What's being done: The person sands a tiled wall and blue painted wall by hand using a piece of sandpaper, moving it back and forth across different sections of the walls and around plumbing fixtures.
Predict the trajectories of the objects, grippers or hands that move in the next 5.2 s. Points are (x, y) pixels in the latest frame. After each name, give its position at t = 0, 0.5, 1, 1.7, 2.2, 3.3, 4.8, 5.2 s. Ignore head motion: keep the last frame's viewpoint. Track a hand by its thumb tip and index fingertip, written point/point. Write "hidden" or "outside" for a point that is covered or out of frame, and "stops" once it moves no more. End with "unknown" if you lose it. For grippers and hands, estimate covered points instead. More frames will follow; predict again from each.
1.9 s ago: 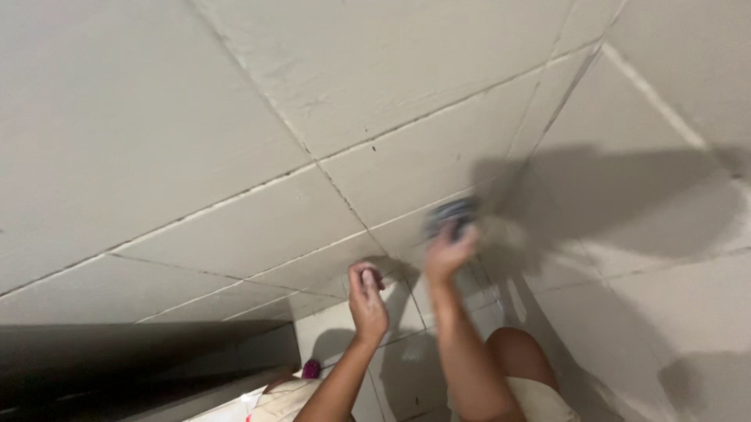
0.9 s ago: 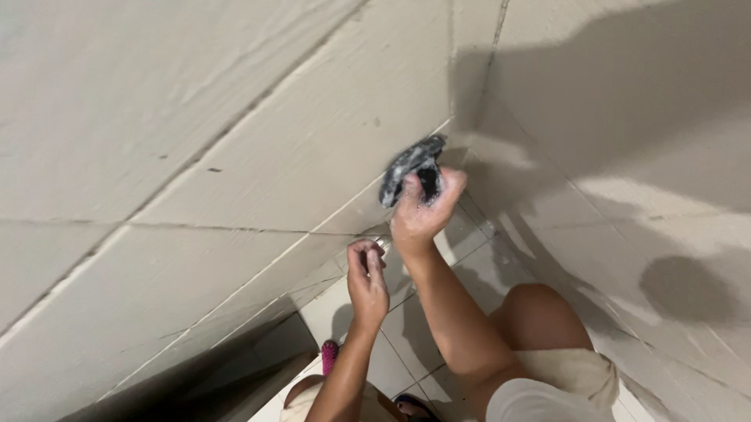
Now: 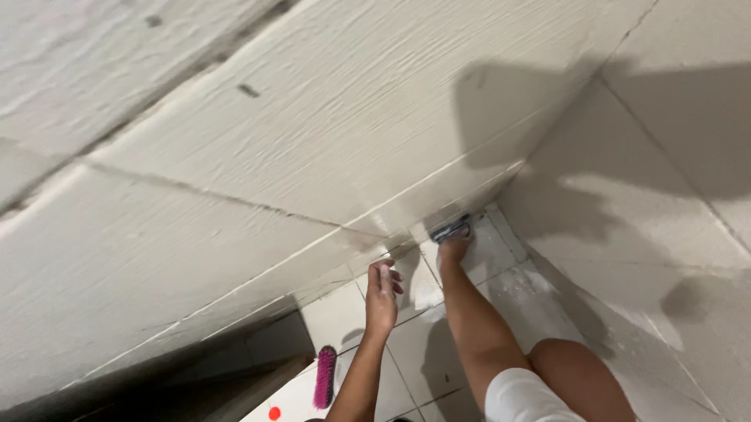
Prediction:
dark gray handheld scrubbing pad: (451, 229) (417, 209) (431, 237) (424, 250) (361, 229) hidden hidden hidden
left hand: (383, 267)/(393, 265) (387, 253)/(399, 254) (391, 263)/(409, 268) (400, 272)/(401, 270) (264, 311)/(276, 305) unknown
right hand: (455, 223)/(471, 223) (441, 212)/(435, 204) (449, 229)/(456, 230) (436, 236)/(438, 238) (393, 228)/(399, 224) unknown

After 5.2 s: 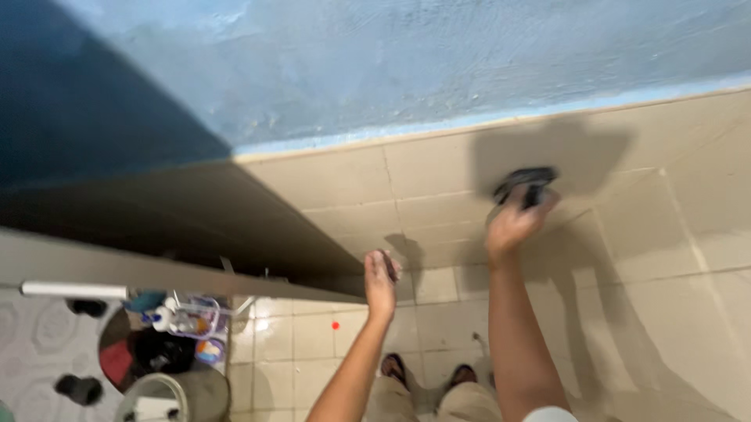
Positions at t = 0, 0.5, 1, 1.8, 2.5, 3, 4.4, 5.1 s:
dark gray handheld scrubbing pad: (524, 184) (420, 219) (416, 228) (410, 250) (483, 219) (437, 217) (410, 228) (388, 239)
left hand: (376, 254)/(388, 256) (368, 257)/(379, 261) (369, 262)/(377, 263) (396, 272)/(396, 267) (388, 266)/(387, 260) (370, 258)/(370, 252) (407, 254)/(397, 239) (392, 261)/(374, 249)
right hand: (527, 189)/(537, 189) (413, 224)/(437, 219) (408, 231)/(424, 225) (403, 257)/(407, 254) (460, 216)/(481, 214) (412, 219)/(430, 211) (401, 234)/(409, 227) (383, 251)/(372, 251)

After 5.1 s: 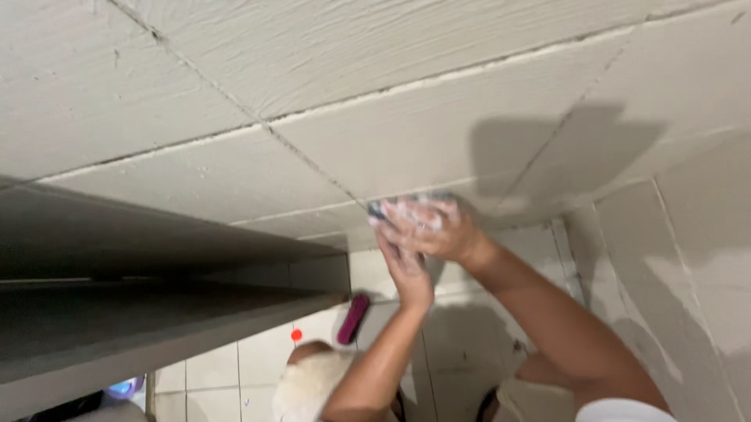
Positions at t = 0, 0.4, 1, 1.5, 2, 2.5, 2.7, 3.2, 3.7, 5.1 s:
dark gray handheld scrubbing pad: (405, 207) (423, 233) (452, 213) (458, 224) (477, 235) (507, 240) (483, 251) (458, 256) (434, 269) (428, 224)
left hand: (405, 243)/(376, 222) (419, 249)/(414, 235) (450, 230)/(445, 222) (467, 251)/(449, 240) (420, 250)/(427, 249) (418, 260)/(419, 255) (416, 259)/(417, 253) (415, 255)/(422, 253) (404, 263)/(410, 261) (385, 257)/(389, 247)
right hand: (394, 226)/(377, 226) (429, 253)/(410, 250) (443, 232)/(439, 224) (463, 239)/(472, 232) (467, 235)/(500, 228) (517, 237)/(528, 239) (489, 246)/(498, 250) (468, 252)/(468, 250) (442, 259)/(447, 256) (403, 231)/(439, 221)

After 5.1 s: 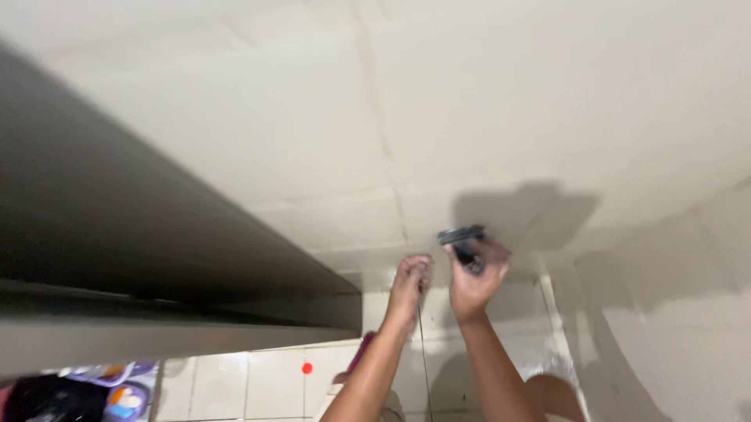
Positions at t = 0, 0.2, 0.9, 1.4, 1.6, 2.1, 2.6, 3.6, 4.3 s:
dark gray handheld scrubbing pad: (464, 243) (417, 215) outside outside outside (379, 74) (185, 114) (553, 257) outside
left hand: (424, 266)/(426, 260) (408, 247)/(417, 236) (162, 74)/(191, 47) (234, 45)/(272, 30) (303, 128)/(315, 108) (311, 140)/(317, 107) (358, 219)/(355, 193) (384, 328)/(385, 299) outside
right hand: (446, 246)/(471, 241) (402, 231)/(410, 220) outside outside (222, 32)/outside (404, 90)/(329, 77) (247, 153)/(227, 149) (544, 266)/(522, 260) outside/(112, 409)

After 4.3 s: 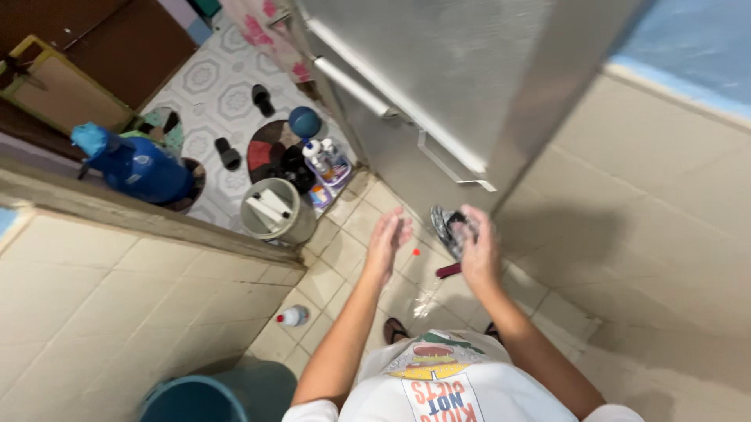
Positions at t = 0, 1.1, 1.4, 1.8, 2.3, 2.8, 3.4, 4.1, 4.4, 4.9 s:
dark gray handheld scrubbing pad: (452, 230) (389, 179) (374, 170) (352, 170) (339, 169) (326, 182) (340, 286) (450, 293) (487, 207) (641, 143)
gray metal door with handle: (452, 100) (399, 86) (371, 88) (348, 89) (346, 87) (355, 92) (332, 108) (268, 68) stops
left hand: (392, 216)/(402, 208) (294, 93)/(306, 89) (268, 78)/(281, 76) (253, 69)/(260, 78) (247, 63)/(262, 68) (364, 213)/(376, 204) (381, 299)/(387, 286) (446, 288)/(453, 277) (479, 206)/(489, 194) (575, 144)/(593, 124)
right hand: (463, 230)/(465, 216) (409, 181)/(403, 166) (392, 179)/(387, 164) (367, 181)/(364, 165) (356, 176)/(358, 159) (344, 179)/(355, 159) (353, 291)/(351, 270) (469, 294)/(464, 288) (486, 208)/(492, 208) (650, 138)/(659, 151)

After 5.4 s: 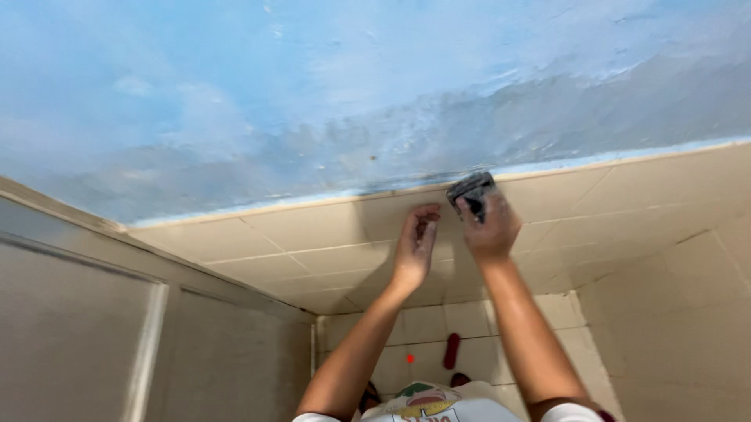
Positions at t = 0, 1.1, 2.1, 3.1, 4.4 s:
dark gray handheld scrubbing pad: (472, 193) (541, 64) (650, 156) (648, 122) (515, 113)
left hand: (432, 224)/(435, 210) (409, 168)/(412, 157) (611, 165)/(610, 148) (561, 147)/(559, 130) (350, 148)/(340, 133)
right hand: (484, 186)/(505, 184) (530, 95)/(531, 106) (641, 170)/(664, 139) (625, 128)/(657, 101) (490, 126)/(498, 89)

